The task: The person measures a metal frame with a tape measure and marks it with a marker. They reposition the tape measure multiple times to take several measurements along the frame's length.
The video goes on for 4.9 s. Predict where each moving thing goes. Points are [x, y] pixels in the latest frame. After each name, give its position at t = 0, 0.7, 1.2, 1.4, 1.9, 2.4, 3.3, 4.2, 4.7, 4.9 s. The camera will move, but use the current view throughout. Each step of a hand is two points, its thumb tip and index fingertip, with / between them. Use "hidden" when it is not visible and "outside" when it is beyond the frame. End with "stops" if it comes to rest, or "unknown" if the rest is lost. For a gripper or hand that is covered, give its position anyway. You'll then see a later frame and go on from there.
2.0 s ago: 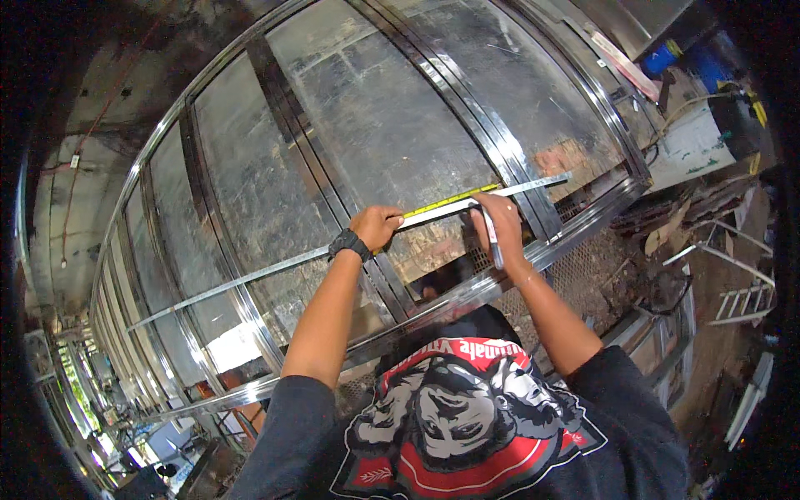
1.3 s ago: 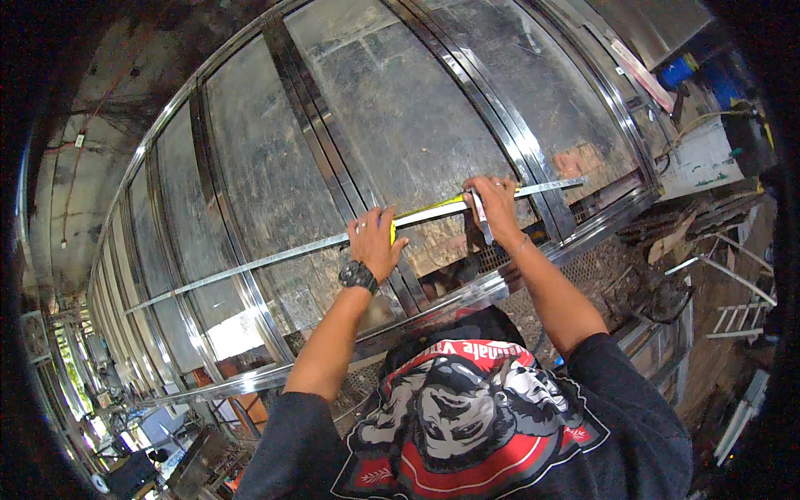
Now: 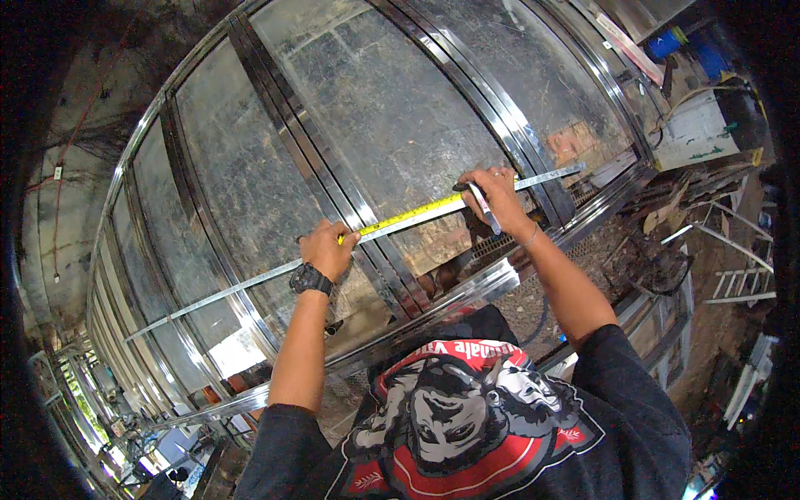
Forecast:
tape measure with yellow blade and purple case: [400, 219] [399, 220] [397, 219] [400, 218] [402, 219] [404, 218] [408, 216] [407, 218] [407, 218] [415, 214]
white marker pen: [485, 209] [482, 213] [480, 215] [479, 217] [479, 217] [481, 216] [485, 213] [484, 215] [489, 214] [513, 225]
right hand: [466, 196]/[465, 182] [465, 198]/[464, 181] [466, 199]/[464, 182] [465, 199]/[464, 184] [468, 198]/[469, 181] [470, 198]/[471, 180] [473, 194]/[476, 178] [471, 197]/[473, 178] [478, 195]/[482, 174] [488, 196]/[490, 180]

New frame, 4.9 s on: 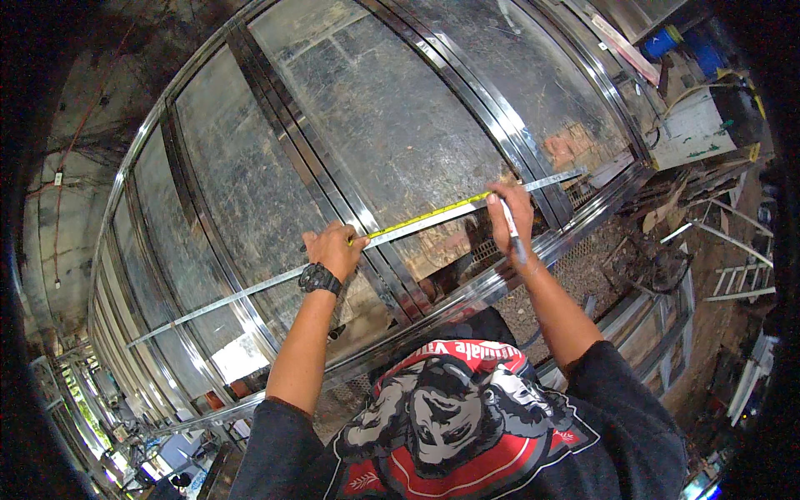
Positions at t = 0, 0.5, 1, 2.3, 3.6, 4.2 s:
white marker pen: [511, 227] [476, 225] [472, 228] [504, 267] [461, 235] [456, 236]
right hand: [487, 200]/[488, 184] [443, 222]/[456, 221] [442, 223]/[456, 225] [476, 240]/[478, 238] [430, 226]/[443, 227] [428, 227]/[442, 228]

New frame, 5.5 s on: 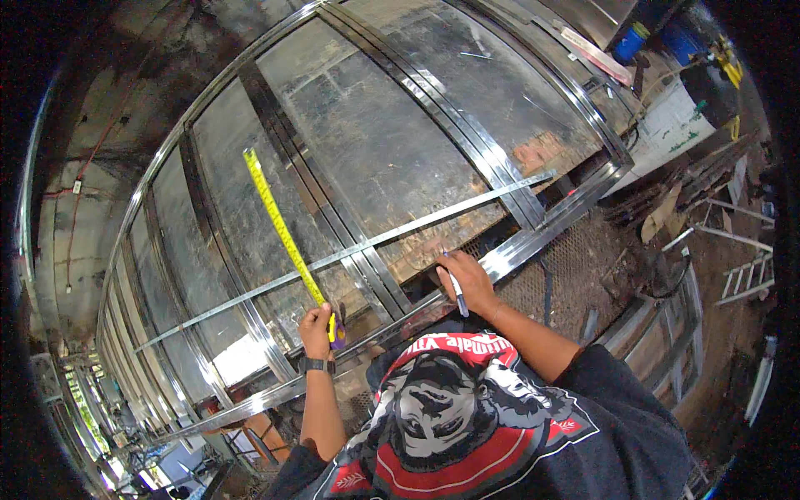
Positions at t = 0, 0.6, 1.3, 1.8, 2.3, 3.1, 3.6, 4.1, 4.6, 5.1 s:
tape measure with yellow blade and purple case: [290, 245] [267, 295] [285, 266] [287, 251] [301, 245] [353, 243] [366, 240] stops
white marker pen: [458, 290] [462, 288] [463, 275] [462, 274] [462, 277] [460, 262] [448, 227] stops
left hand: [326, 303]/[328, 314] [320, 329]/[328, 333] [322, 323]/[326, 329] [311, 316]/[314, 324] [314, 310]/[314, 318] [309, 281]/[297, 283] [321, 261]/[308, 262] [322, 260]/[310, 262] [322, 261]/[320, 260] [321, 261]/[320, 261]
right hand: [442, 273]/[441, 260] [446, 269]/[445, 258] [457, 256]/[460, 243] [457, 251]/[463, 237] [457, 259]/[460, 242] [450, 246]/[452, 228] [440, 212]/[432, 198] stops

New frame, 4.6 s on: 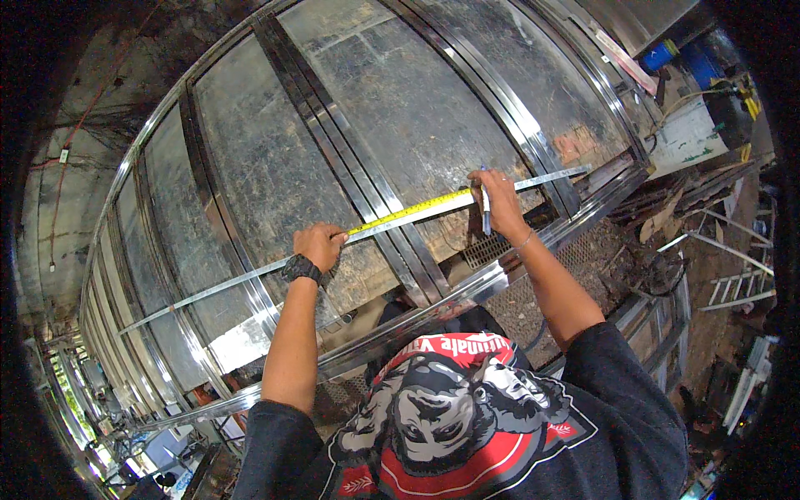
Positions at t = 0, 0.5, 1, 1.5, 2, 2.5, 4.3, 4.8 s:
white marker pen: [485, 206] [487, 204] [488, 206] [471, 255] [470, 275] [473, 274] [469, 276] [477, 273]
right hand: [475, 192]/[472, 178] [476, 192]/[473, 177] [477, 191]/[474, 176] [462, 235]/[464, 218] [460, 256]/[462, 238] [461, 255]/[463, 239] [459, 255]/[464, 240] [464, 253]/[468, 236]

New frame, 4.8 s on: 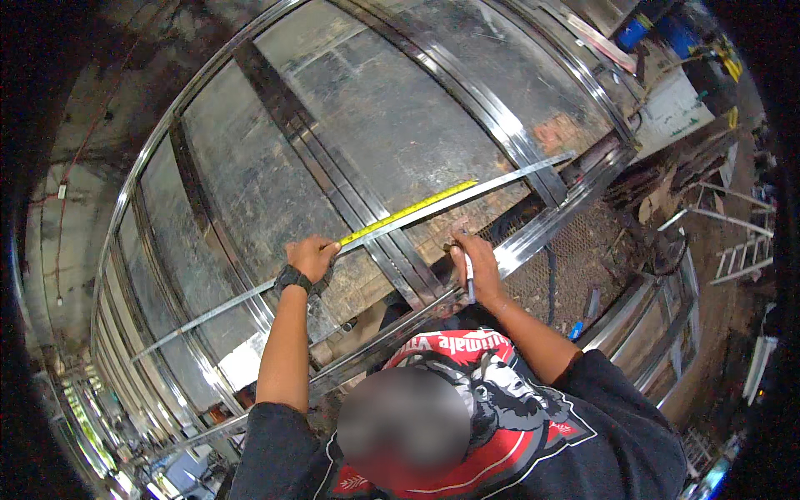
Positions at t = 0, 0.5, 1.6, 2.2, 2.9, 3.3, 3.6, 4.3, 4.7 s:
white marker pen: [469, 271] [460, 267] [424, 257] [418, 259] [452, 237] [448, 246] [442, 239] [432, 252] [437, 248]
right hand: [454, 252]/[457, 236] [440, 249]/[438, 233] [407, 244]/[400, 229] [398, 247]/[392, 233] [418, 240]/[426, 239] [416, 249]/[424, 247] [410, 244]/[417, 242] [406, 257]/[411, 256] [408, 252]/[415, 251]

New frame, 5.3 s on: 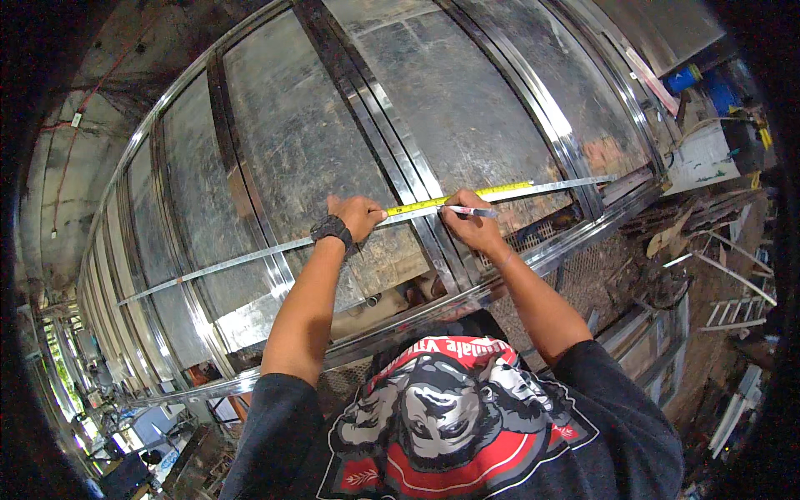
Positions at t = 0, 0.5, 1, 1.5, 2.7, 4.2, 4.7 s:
tape measure with yellow blade and purple case: [435, 203] [436, 202] [434, 201] [434, 202] [419, 198] [411, 207] [415, 208]
white marker pen: [470, 211] [468, 213] [461, 212] [457, 213] [475, 274] [468, 260] [453, 230]
left hand: [385, 216]/[379, 219] [385, 216]/[379, 220] [386, 214]/[383, 220] [386, 216]/[383, 219] [356, 216]/[351, 216] [355, 222]/[350, 224] [356, 223]/[350, 225]
right hand: [447, 211]/[452, 209] [446, 212]/[450, 210] [435, 213]/[442, 212] [434, 214]/[440, 211] [450, 260]/[453, 254] [443, 245]/[447, 241] [426, 221]/[434, 220]

